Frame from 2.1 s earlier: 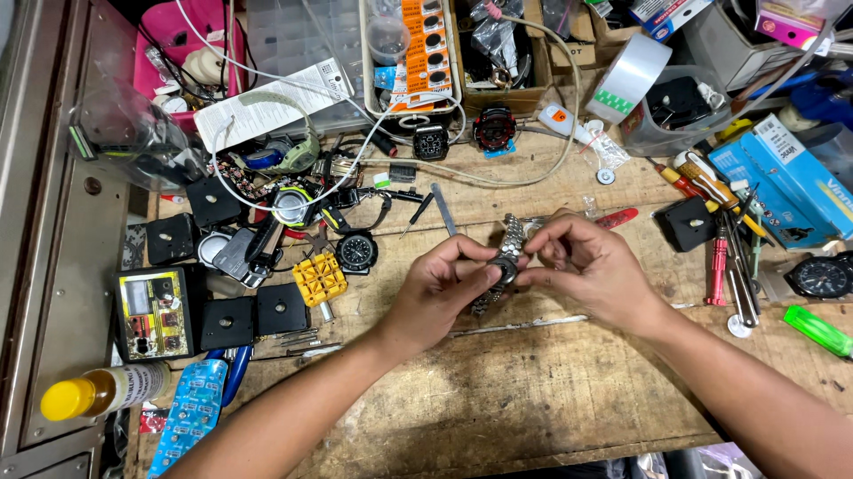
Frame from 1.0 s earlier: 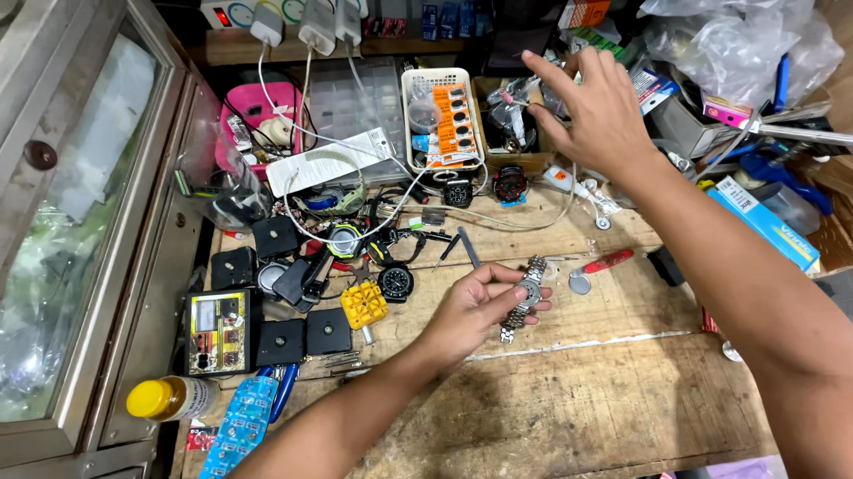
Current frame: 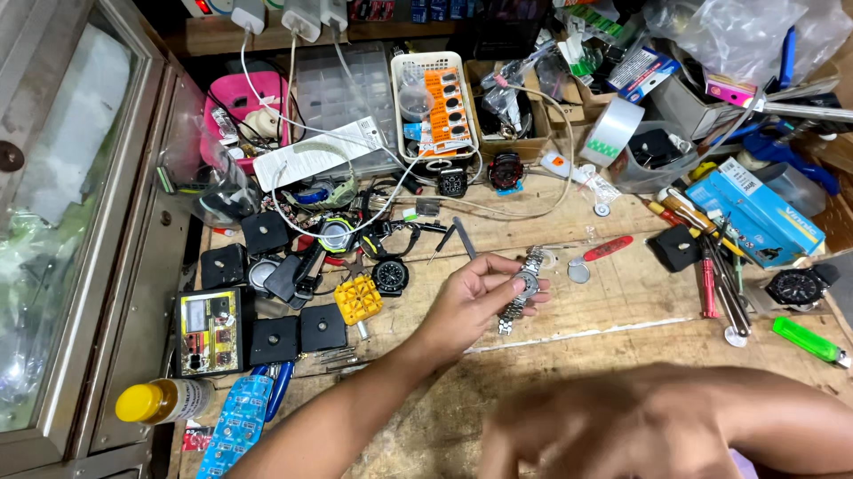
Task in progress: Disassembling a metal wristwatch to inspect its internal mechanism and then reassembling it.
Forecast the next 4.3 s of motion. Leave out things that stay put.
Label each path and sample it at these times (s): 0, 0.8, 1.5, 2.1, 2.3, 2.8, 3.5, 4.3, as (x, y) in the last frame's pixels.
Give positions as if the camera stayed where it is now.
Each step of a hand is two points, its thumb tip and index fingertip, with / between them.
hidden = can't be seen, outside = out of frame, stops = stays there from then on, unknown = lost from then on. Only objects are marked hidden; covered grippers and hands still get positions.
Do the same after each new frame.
silver metal wristwatch: (525, 285) (510, 270) (506, 261) (512, 271) (512, 268) (510, 264) (518, 272) (518, 272)
small white plastic ring: (549, 259) (549, 259) (549, 259) (545, 264) (543, 266) (553, 263) (521, 266) (521, 267)
left hand: (521, 285)/(522, 275) (506, 271)/(507, 260) (508, 274)/(509, 240) (515, 272)/(525, 252) (517, 267)/(525, 246) (512, 273)/(517, 240) (516, 287)/(522, 252) (515, 279)/(521, 253)
right hand: (655, 462)/(573, 454) (575, 253)/(562, 245) (545, 272)/(549, 263) (547, 278)/(542, 271) (544, 279)/(536, 265) (547, 273)/(537, 260) (530, 273)/(519, 258) (530, 281)/(531, 267)

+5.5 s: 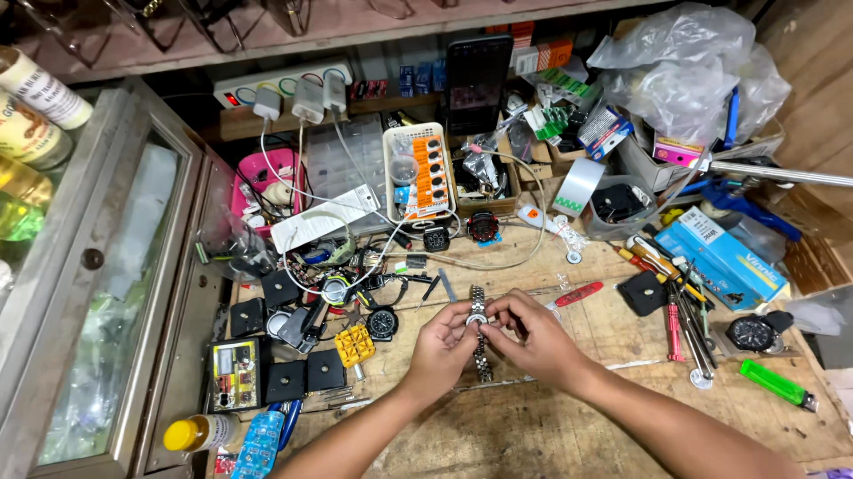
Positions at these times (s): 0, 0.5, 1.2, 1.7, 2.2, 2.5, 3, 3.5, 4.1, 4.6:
right hand: (482, 328)/(483, 317) (489, 328)/(491, 318) (488, 323)/(491, 314) (488, 322)/(488, 315) (494, 324)/(492, 315) (498, 320)/(492, 311) (497, 323)/(494, 316) (494, 322)/(489, 313) (490, 322)/(487, 313) (500, 324)/(500, 314)

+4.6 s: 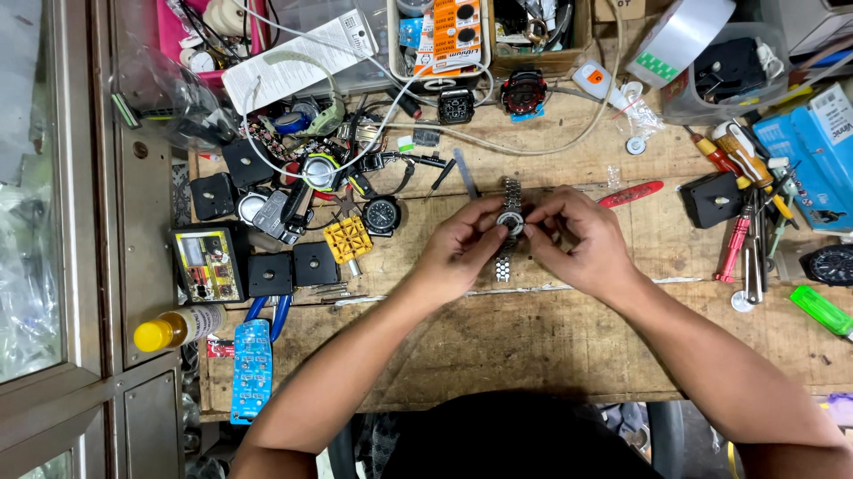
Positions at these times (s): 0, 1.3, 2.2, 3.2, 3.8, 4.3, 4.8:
silver metal wristwatch: (509, 224) (515, 237) (509, 226) (511, 227) (510, 227) (515, 240) (511, 233)
left hand: (497, 241)/(508, 205) (513, 248)/(516, 217) (507, 235)/(505, 210) (506, 235)/(506, 211) (505, 236)/(503, 211) (511, 250)/(510, 231) (512, 242)/(509, 221)
right hand: (528, 231)/(530, 219) (534, 250)/(539, 241) (532, 231)/(535, 225) (533, 230)/(535, 225) (533, 227)/(535, 221) (532, 244)/(530, 236) (531, 245)/(528, 236)

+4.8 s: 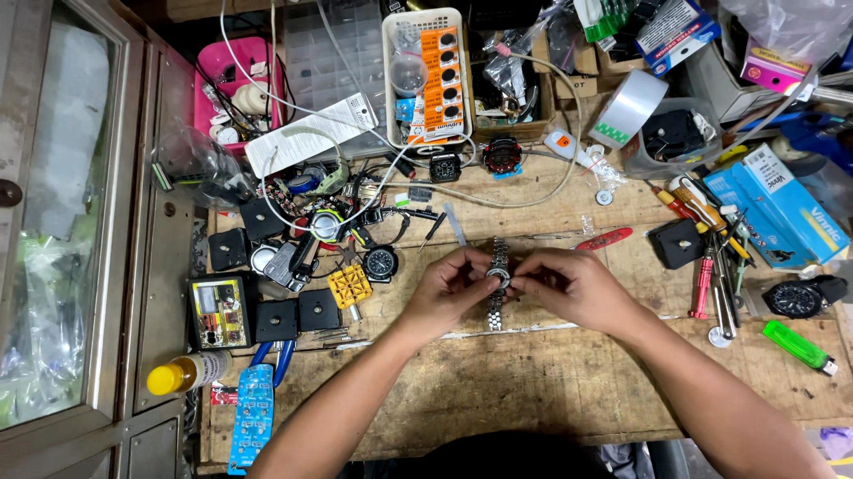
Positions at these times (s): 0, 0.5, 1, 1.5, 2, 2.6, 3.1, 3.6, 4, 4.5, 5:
silver metal wristwatch: (497, 278) (477, 264) (472, 266) (476, 268) (498, 271) (494, 268) (486, 264) (483, 274) stops
round metal watch case back: hidden (567, 267) (564, 259) (561, 255) (570, 256) hidden hidden hidden (509, 282) stops
left hand: (499, 287)/(495, 267) (491, 278)/(482, 252) (486, 278)/(485, 253) (490, 285)/(495, 255) (490, 293)/(516, 244) (487, 290)/(509, 242) (496, 281)/(509, 242) (501, 280)/(503, 265) (503, 286)/(506, 269) (502, 288)/(505, 268) (500, 287)/(500, 266)
right hand: (515, 288)/(512, 280) (561, 279)/(561, 261) (563, 272)/(558, 254) (562, 268)/(557, 251) (562, 267)/(560, 255) (557, 257)/(546, 248) (539, 264)/(531, 249) (517, 286)/(507, 280) (510, 296)/(510, 288) (510, 301)/(512, 298) (508, 301)/(503, 285)

